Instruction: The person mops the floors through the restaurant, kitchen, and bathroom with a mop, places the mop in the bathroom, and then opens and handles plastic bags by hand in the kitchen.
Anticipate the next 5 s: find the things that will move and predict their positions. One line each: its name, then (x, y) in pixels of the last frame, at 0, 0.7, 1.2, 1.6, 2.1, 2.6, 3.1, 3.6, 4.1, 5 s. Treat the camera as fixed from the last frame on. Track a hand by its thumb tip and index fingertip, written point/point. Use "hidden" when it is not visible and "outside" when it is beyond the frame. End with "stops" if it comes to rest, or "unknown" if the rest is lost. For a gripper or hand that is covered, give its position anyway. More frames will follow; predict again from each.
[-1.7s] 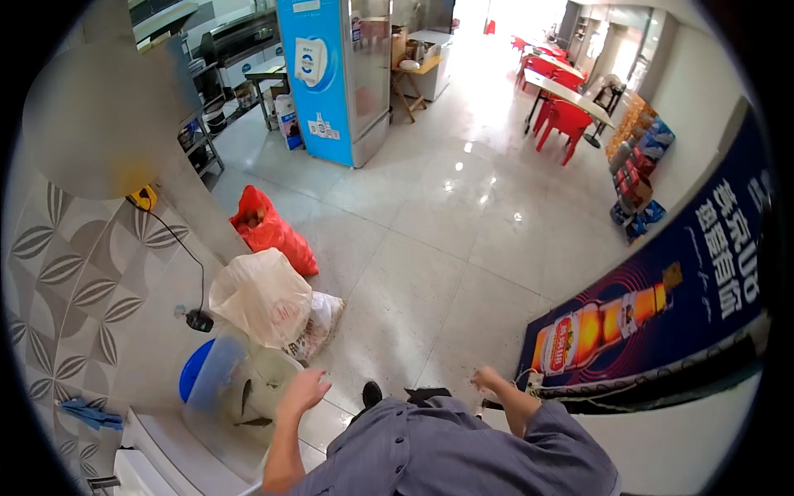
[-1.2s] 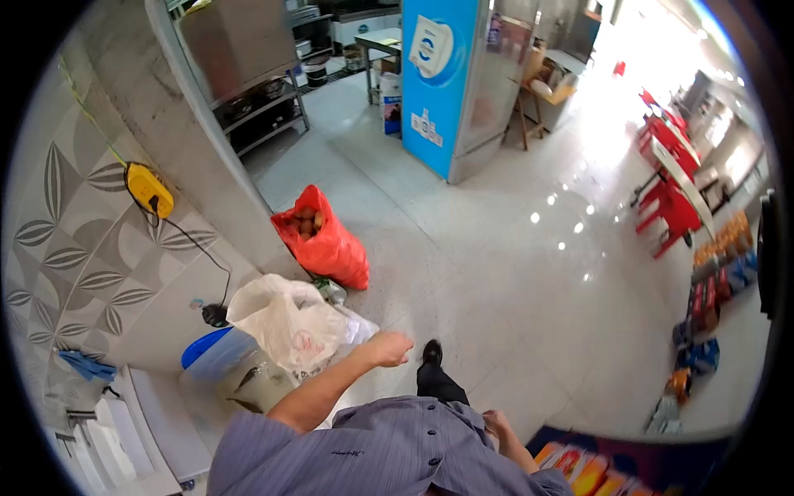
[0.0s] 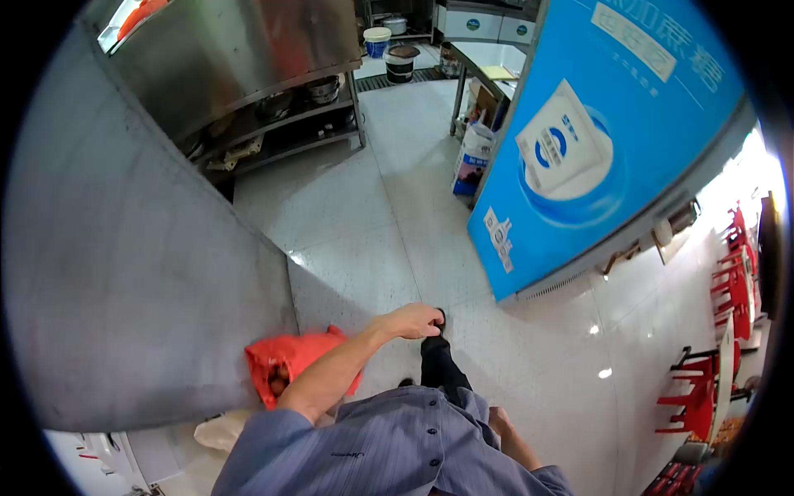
left hand: (436, 331)/(437, 324) (333, 254)/(337, 257) (379, 89)/(379, 93) (398, 69)/(396, 72) (390, 54)/(389, 56) (418, 21)/(415, 24) (458, 28)/(456, 30) (475, 32)/(475, 32) (543, 35)/(542, 37) (552, 49)/(552, 50)
right hand: (481, 415)/(480, 419) (446, 163)/(447, 165) (448, 114)/(450, 118) (437, 85)/(439, 89) (427, 51)/(428, 54) (454, 58)/(454, 61) (493, 53)/(494, 55) (522, 57)/(522, 59) (542, 59)/(540, 62) (584, 63)/(584, 65)

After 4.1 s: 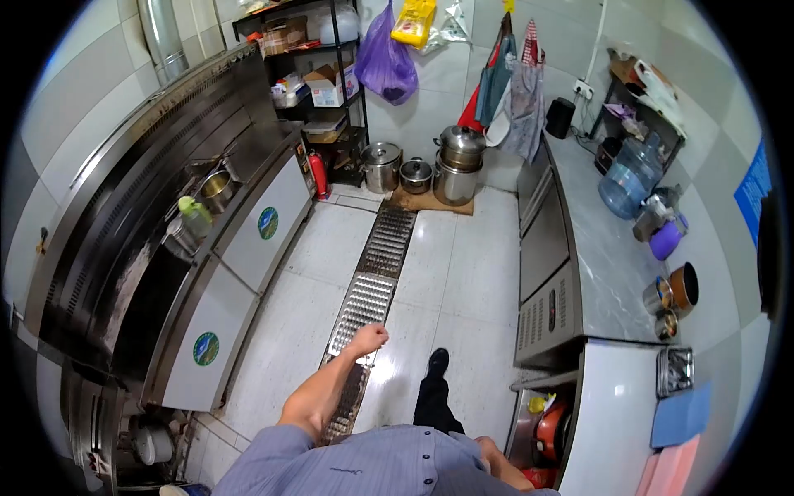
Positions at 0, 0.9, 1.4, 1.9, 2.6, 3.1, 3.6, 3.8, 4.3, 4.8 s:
crumpled translucent white plastic bag: hidden hidden hidden hidden (397, 60) (397, 60) (392, 38) (393, 43) (395, 40) (400, 33)
left hand: (386, 337)/(385, 339) (381, 253)/(380, 254) (406, 110)/(404, 111) (407, 53)/(408, 52) (392, 58)/(388, 58) (391, 56)/(388, 56) (388, 56)/(385, 56) (386, 55)/(384, 55) (387, 54)/(385, 54) (399, 55)/(396, 55)
right hand: (468, 442)/(468, 446) (471, 224)/(474, 228) (460, 169)/(462, 171) (405, 61)/(400, 58) (410, 62)/(409, 65) (382, 88)/(381, 91) (389, 45)/(387, 43) (394, 45)/(389, 47) (400, 46)/(398, 48) (409, 73)/(402, 76)

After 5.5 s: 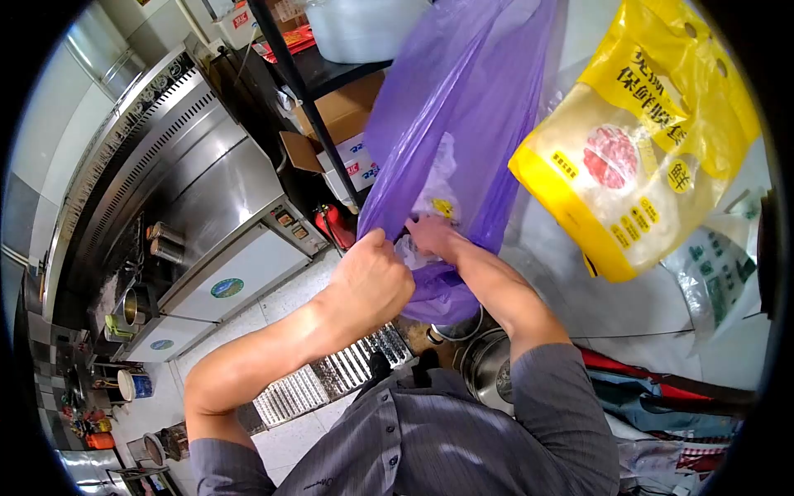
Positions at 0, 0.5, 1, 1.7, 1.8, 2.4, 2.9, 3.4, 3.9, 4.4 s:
purple plastic bag: (453, 155) (461, 166) (497, 188) stops
yellow package of food covers: (635, 139) (635, 139) (635, 139) (635, 139) (635, 139) (635, 139) (635, 139) (438, 285) (456, 289) (413, 311)
black plastic bag: (471, 139) (488, 118) (458, 213) (479, 284) (478, 288) (416, 302) (329, 323) (348, 380) (357, 352) (349, 358)
left hand: (391, 287)/(385, 283) (379, 253)/(373, 251) (427, 193)/(423, 179) (424, 245)/(425, 238) (422, 247)/(424, 240) (358, 291)/(361, 277) (291, 327)/(293, 321) (314, 394)/(315, 390) (327, 366)/(329, 361) (349, 368)/(352, 358)
right hand: (423, 236)/(419, 227) (516, 135)/(520, 123) (461, 235)/(467, 212) (522, 376)/(531, 367) (513, 368)/(520, 361) (476, 315)/(476, 300) (443, 357)/(445, 354) (447, 288)/(458, 274) (484, 312)/(487, 308) (457, 345)/(464, 331)

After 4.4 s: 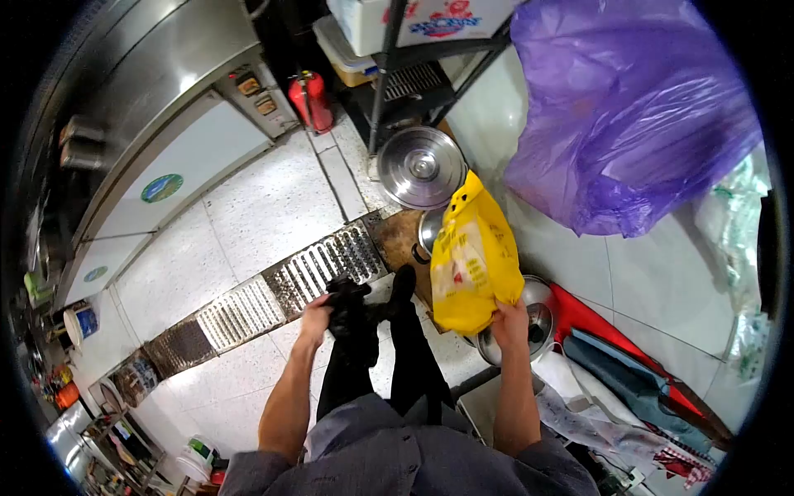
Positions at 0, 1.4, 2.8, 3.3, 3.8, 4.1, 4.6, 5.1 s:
yellow package of food covers: (475, 258) (682, 366) hidden hidden hidden hidden hidden hidden
black plastic bag: (350, 310) (724, 392) hidden (747, 292) hidden (733, 282) (652, 475) (247, 228)
left hand: (335, 309)/(337, 293) (674, 453)/(699, 404) unknown

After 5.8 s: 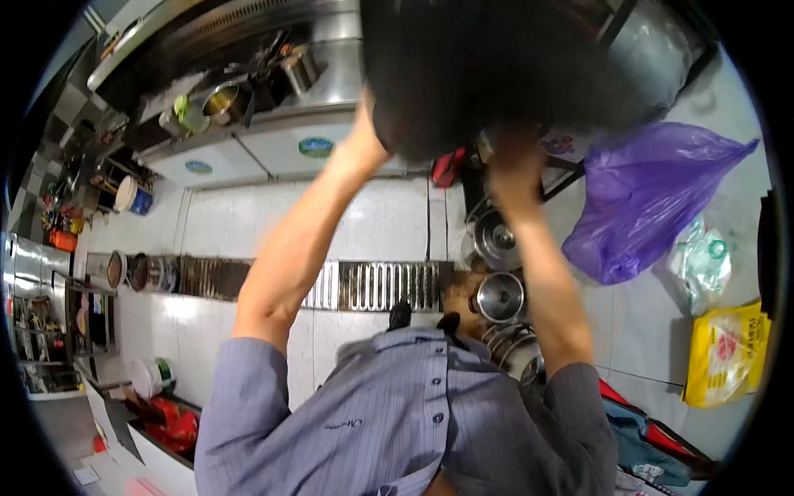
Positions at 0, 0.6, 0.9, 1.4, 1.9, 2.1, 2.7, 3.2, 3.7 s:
black plastic bag: (484, 68) (399, 292) (354, 289) (270, 309) (230, 310) (240, 295) (414, 265) (509, 317) (559, 302)
left hand: (404, 118)/(406, 95) (348, 299)/(343, 307) (305, 316)/(312, 326) (239, 328)/(238, 331) (173, 325)/(174, 313) (177, 319)/(182, 313) (372, 283)/(375, 273) (520, 321)/(528, 309) (624, 253)/(615, 229)
right hand: (506, 185)/(503, 173) (443, 261)/(438, 241) (399, 256)/(380, 220) (301, 259)/(273, 243) (289, 245)/(274, 235) (311, 231)/(304, 216) (374, 342)/(375, 312) (512, 340)/(547, 295) (579, 353)/(581, 339)

